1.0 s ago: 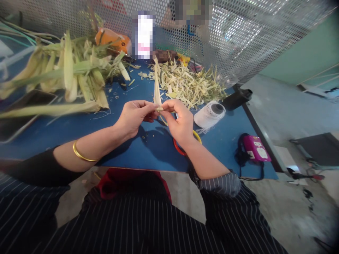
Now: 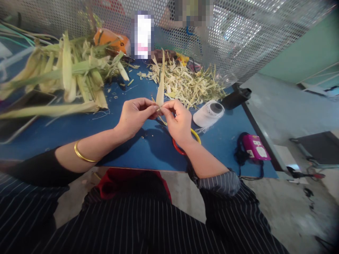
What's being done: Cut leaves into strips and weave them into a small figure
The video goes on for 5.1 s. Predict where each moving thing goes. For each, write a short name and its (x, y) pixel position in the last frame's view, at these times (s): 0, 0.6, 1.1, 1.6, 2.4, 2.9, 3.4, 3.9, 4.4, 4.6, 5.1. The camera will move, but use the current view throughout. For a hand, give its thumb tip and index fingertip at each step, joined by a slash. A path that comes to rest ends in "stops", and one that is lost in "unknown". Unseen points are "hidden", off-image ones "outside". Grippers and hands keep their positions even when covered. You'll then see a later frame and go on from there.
pale corn husk strip: (160, 95) (163, 97) (158, 99) (156, 100) (161, 100) (156, 100) (158, 100) (159, 101) (159, 102) stops

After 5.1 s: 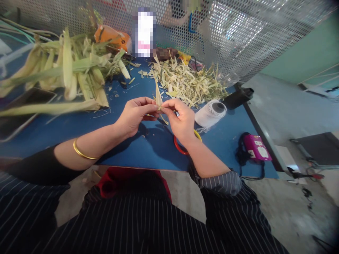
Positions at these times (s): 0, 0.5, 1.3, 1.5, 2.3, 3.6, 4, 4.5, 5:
pale corn husk strip: (158, 99) (161, 101) (162, 102) (161, 103) (158, 102) (161, 103) (163, 104) (163, 105) (163, 102)
right hand: (165, 108)/(162, 110) (165, 109)/(165, 110) (165, 107)/(169, 104) (165, 107)/(169, 102) (163, 110)/(163, 105) (164, 107)/(168, 103) (166, 105)/(167, 105) (163, 107)/(166, 110) (164, 106)/(164, 108)

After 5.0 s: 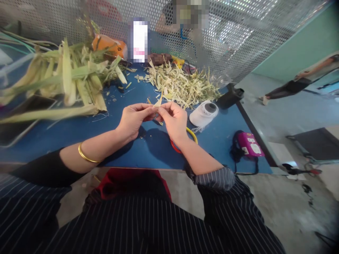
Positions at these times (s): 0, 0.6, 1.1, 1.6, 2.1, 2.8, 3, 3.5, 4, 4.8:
pale corn husk strip: (158, 104) (158, 102) (152, 99) (148, 94) (149, 96) (151, 100) (152, 101) (152, 100) (144, 92) (142, 95)
red and yellow scissors: (179, 138) (179, 138) (177, 128) (192, 134) (173, 133) (169, 132) (171, 133) (170, 132) (164, 125) (156, 123)
left hand: (159, 107)/(157, 109) (155, 104)/(155, 105) (151, 99)/(150, 102) (146, 95)/(147, 99) (149, 98)/(150, 102) (152, 102)/(150, 103) (153, 103)/(149, 104) (152, 102)/(148, 103) (142, 92)/(140, 93) (142, 96)/(141, 96)
right hand: (159, 108)/(159, 111) (160, 105)/(159, 109) (185, 142)/(185, 132) (192, 144)/(190, 134) (168, 148)/(176, 125) (165, 141)/(169, 124) (166, 141)/(169, 125) (167, 138)/(168, 125) (159, 136)/(165, 119) (152, 132)/(163, 115)

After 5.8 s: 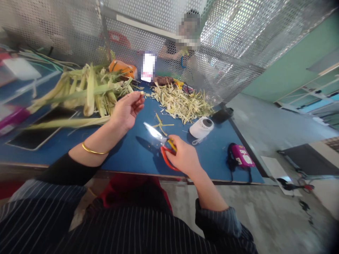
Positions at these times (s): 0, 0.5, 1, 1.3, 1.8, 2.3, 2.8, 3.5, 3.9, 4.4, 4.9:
pale corn husk strip: (142, 92) (132, 86) (143, 97) (148, 103) (151, 105) (157, 113) (176, 138) (164, 121) stops
red and yellow scissors: (164, 143) (153, 147) (153, 147) (153, 147) (153, 147) (153, 147) (153, 147) (169, 154) (196, 166) (189, 158) (196, 163)
length of white thread: hidden hidden hidden hidden hidden (179, 137) (182, 137) (173, 127) (174, 130) (172, 130) (171, 127)
left hand: (140, 94)/(140, 95) (130, 87)/(128, 87) (142, 97)/(139, 97) (147, 103)/(145, 103) (149, 105)/(147, 105) (156, 113)/(155, 113) (174, 136)/(175, 136) (162, 122)/(163, 121) (164, 124)/(163, 123) (165, 124)/(165, 124) unknown
right hand: (164, 149)/(168, 137) (147, 112)/(146, 111) (154, 100)/(153, 99) (196, 96)/(193, 94) (190, 120)/(189, 123) (188, 136)/(184, 136) (161, 160)/(160, 157) (183, 166)/(175, 147) (195, 181)/(190, 162) (189, 161)/(183, 154) (193, 167)/(194, 158)

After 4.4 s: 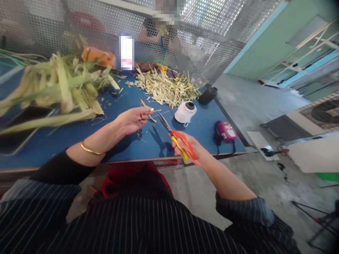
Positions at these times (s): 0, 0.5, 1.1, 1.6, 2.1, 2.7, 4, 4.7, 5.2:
pale corn husk strip: (152, 110) (150, 108) (148, 106) (147, 106) (141, 101) (147, 108) (151, 111) (150, 111) (150, 108)
red and yellow scissors: (175, 138) (184, 143) (170, 128) stops
length of white thread: (157, 115) (156, 112) (154, 108) (148, 107) (149, 104) (152, 109) hidden hidden hidden
right hand: (175, 140)/(171, 136) (182, 147)/(182, 139) (160, 111)/(161, 108) (148, 105)/(148, 107) (158, 106)/(159, 107) (157, 110)/(158, 111) (153, 111)/(155, 112) (152, 110)/(153, 111) (155, 109)/(150, 107)

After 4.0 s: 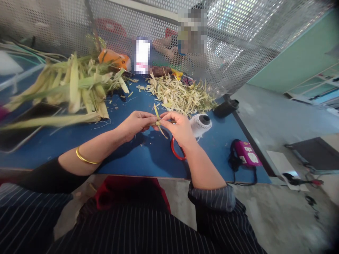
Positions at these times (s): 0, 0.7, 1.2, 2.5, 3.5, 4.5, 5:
left hand: (160, 120)/(161, 124) (157, 121)/(159, 123) (155, 117)/(154, 120) (159, 120)/(158, 126) (162, 127)/(161, 127) (160, 125)/(158, 125) (159, 125)/(158, 126)
right hand: (160, 121)/(162, 123) (160, 121)/(160, 122) (163, 120)/(158, 117) (163, 120)/(165, 116) (162, 124)/(164, 121) (163, 122)/(158, 121) (162, 123)/(157, 125)

